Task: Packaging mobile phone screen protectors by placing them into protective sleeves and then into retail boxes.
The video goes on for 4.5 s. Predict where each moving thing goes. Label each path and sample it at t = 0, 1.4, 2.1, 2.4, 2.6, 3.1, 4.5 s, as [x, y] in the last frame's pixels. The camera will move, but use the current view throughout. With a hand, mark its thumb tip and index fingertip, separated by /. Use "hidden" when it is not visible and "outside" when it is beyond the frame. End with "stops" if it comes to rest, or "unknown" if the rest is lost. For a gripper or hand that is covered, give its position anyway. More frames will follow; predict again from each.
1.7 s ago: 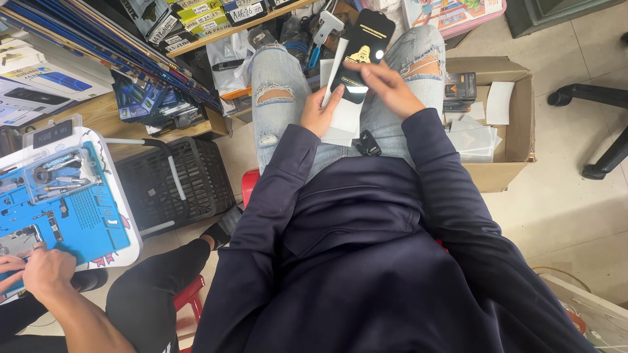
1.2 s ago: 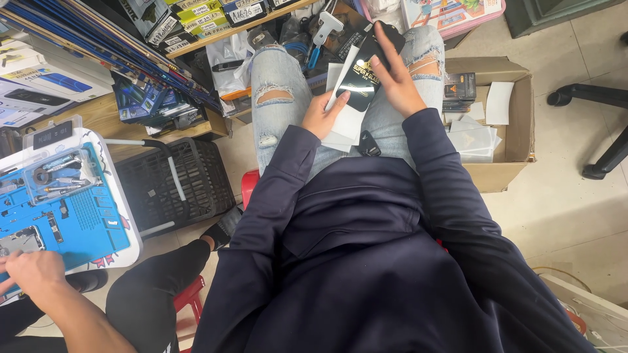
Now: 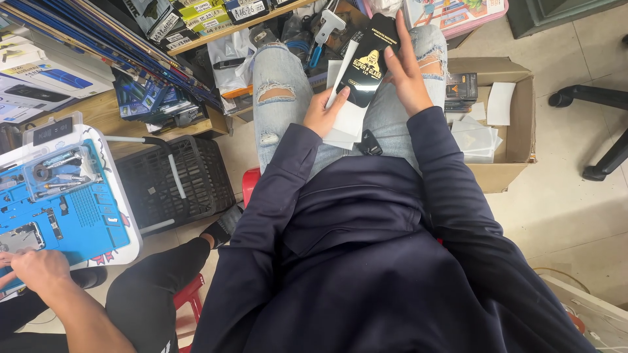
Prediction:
black screen protector with gold logo: [368, 61] [366, 61] [339, 42] [353, 47] [366, 59] [359, 53] [361, 56]
white protective sleeve: [346, 108] [346, 107] [334, 97] [340, 101] [346, 108] stops
stack of white sleeves: [341, 111] [340, 111] [331, 101] [336, 106] stops
left hand: [347, 91]/[346, 105] [345, 90]/[350, 99] [329, 75]/[335, 87] [336, 83]/[342, 89] [345, 89]/[350, 99] [340, 86]/[346, 90] [343, 90]/[347, 98]
right hand: [387, 49]/[400, 14] [388, 49]/[392, 20] [344, 98]/[331, 83] [364, 72]/[349, 63] [386, 49]/[389, 21] [352, 87]/[344, 57] [353, 87]/[341, 62]

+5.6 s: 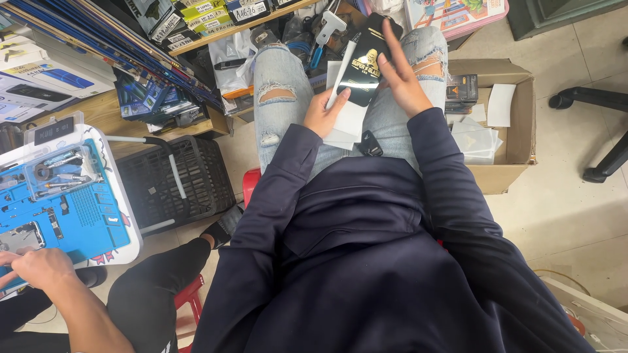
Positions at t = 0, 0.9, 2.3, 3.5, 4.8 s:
black screen protector with gold logo: [369, 61] [349, 46] [350, 47] [352, 48] [370, 57]
left hand: [348, 92]/[341, 109] [335, 82]/[341, 93] [335, 83]/[341, 93] [338, 82]/[342, 96] [348, 91]/[348, 103]
right hand: [380, 56]/[385, 23] [370, 70]/[354, 66] [368, 72]/[352, 67] [350, 89]/[339, 77] [370, 62]/[355, 64]

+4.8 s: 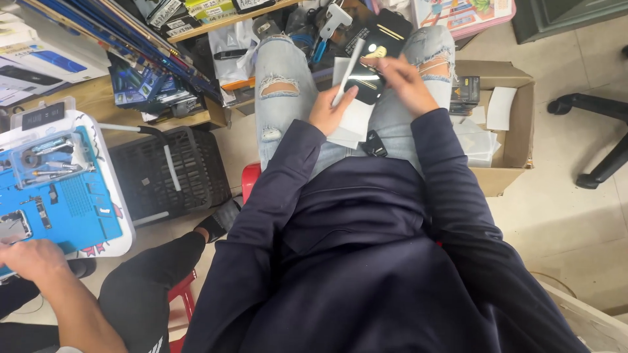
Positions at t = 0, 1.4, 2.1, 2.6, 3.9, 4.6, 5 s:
black screen protector with gold logo: [379, 57] [383, 64] [363, 46] [378, 60] [380, 61] [371, 47] [378, 52]
left hand: [354, 90]/[353, 103] [359, 94]/[348, 110] [349, 78]/[347, 99] [356, 92]/[349, 108] [359, 93]/[354, 110] [351, 83]/[350, 100] [355, 88]/[351, 103]
right hand: [379, 62]/[363, 63] [401, 45]/[401, 16] [359, 87]/[343, 77] [401, 47]/[414, 12] [397, 41]/[412, 1] [354, 94]/[341, 72] [365, 75]/[351, 73]

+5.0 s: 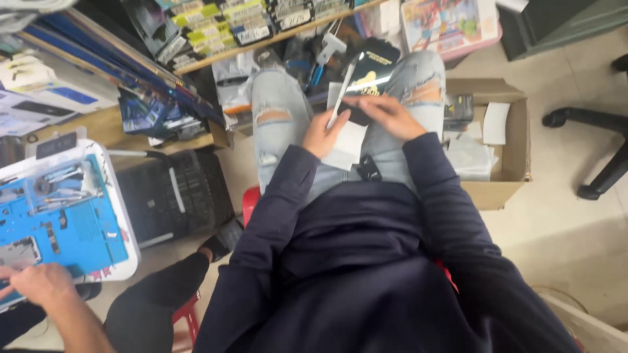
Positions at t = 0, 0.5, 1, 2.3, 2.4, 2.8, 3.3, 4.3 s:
black screen protector with gold logo: [369, 80] [376, 95] [357, 76] [365, 82] [367, 81] [353, 102] [390, 67] [391, 62]
stack of white sleeves: [341, 133] [344, 140] [336, 132] [340, 135] [342, 135] [338, 129] [337, 111] [334, 112]
left hand: [349, 113]/[347, 127] [353, 122]/[358, 127] [340, 111]/[346, 114] [350, 117]/[345, 128] [351, 117]/[346, 130] [341, 110]/[351, 109] [348, 118]/[350, 117] [347, 115]/[350, 111]
right hand: [357, 102]/[344, 101] [392, 73]/[398, 43] [345, 109]/[339, 79] [369, 86]/[371, 70] [373, 85]/[375, 71] [359, 104]/[358, 94] [397, 71]/[403, 64] [392, 69]/[401, 53]

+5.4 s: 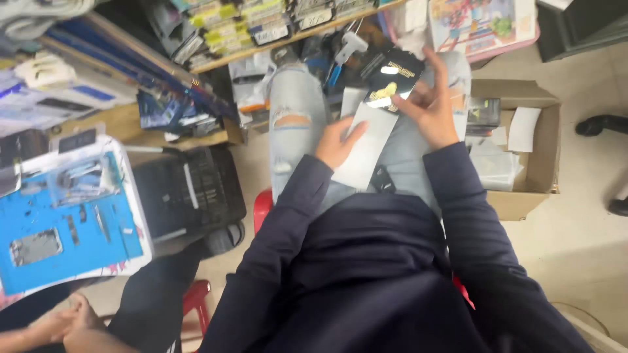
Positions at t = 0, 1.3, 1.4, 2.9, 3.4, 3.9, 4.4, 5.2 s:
white protective sleeve: [364, 145] [531, 93] [534, 121] [489, 176] stops
stack of white sleeves: [353, 118] [381, 104] [371, 106] [374, 112] [357, 137] [365, 139] [363, 142] [369, 137]
left hand: [365, 125]/[368, 118] [382, 102]/[387, 103] [370, 100]/[377, 108] [377, 110]/[385, 113] [361, 132]/[369, 134] [374, 141]/[374, 128] [372, 142]/[361, 109] [372, 140]/[370, 121]
right hand: [391, 98]/[423, 51] [536, 99]/[537, 94] [547, 127]/[548, 123] outside/[541, 181] [436, 141]/[411, 193] [385, 110]/[386, 97] [386, 113]/[386, 111] [401, 102]/[401, 105]

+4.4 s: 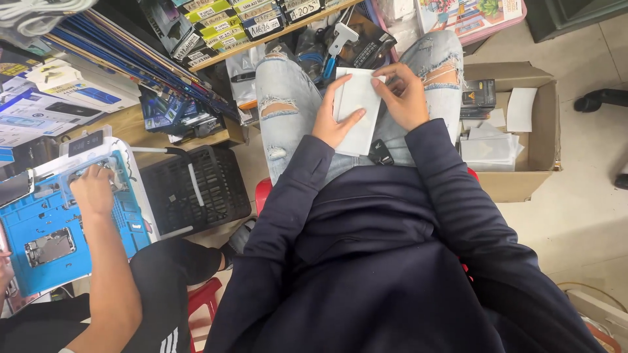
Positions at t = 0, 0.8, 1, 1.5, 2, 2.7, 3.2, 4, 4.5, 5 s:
stack of white sleeves: [355, 111] [361, 105] [364, 106] [367, 108] [370, 110] [372, 109] [367, 111] [362, 109] [357, 109] [355, 109]
black screen protector with gold logo: hidden hidden hidden hidden hidden [385, 82] [375, 84] [439, 39] [393, 67] [383, 71]
left hand: [363, 109]/[351, 78] [363, 106]/[361, 91] [365, 111]/[366, 99] [369, 115]/[370, 99] [370, 117]/[371, 101] [369, 116]/[371, 102] [368, 112]/[371, 111] [359, 106]/[363, 105] [356, 103]/[360, 115] [357, 104]/[361, 112]
right hand: [375, 80]/[374, 78] [388, 68]/[389, 70] [396, 68]/[394, 71] [390, 71]/[395, 75] [396, 65]/[396, 75] [405, 61]/[403, 63] [393, 67]/[398, 84] [479, 35]/[469, 35] [427, 48]/[426, 69] [405, 57]/[422, 26]

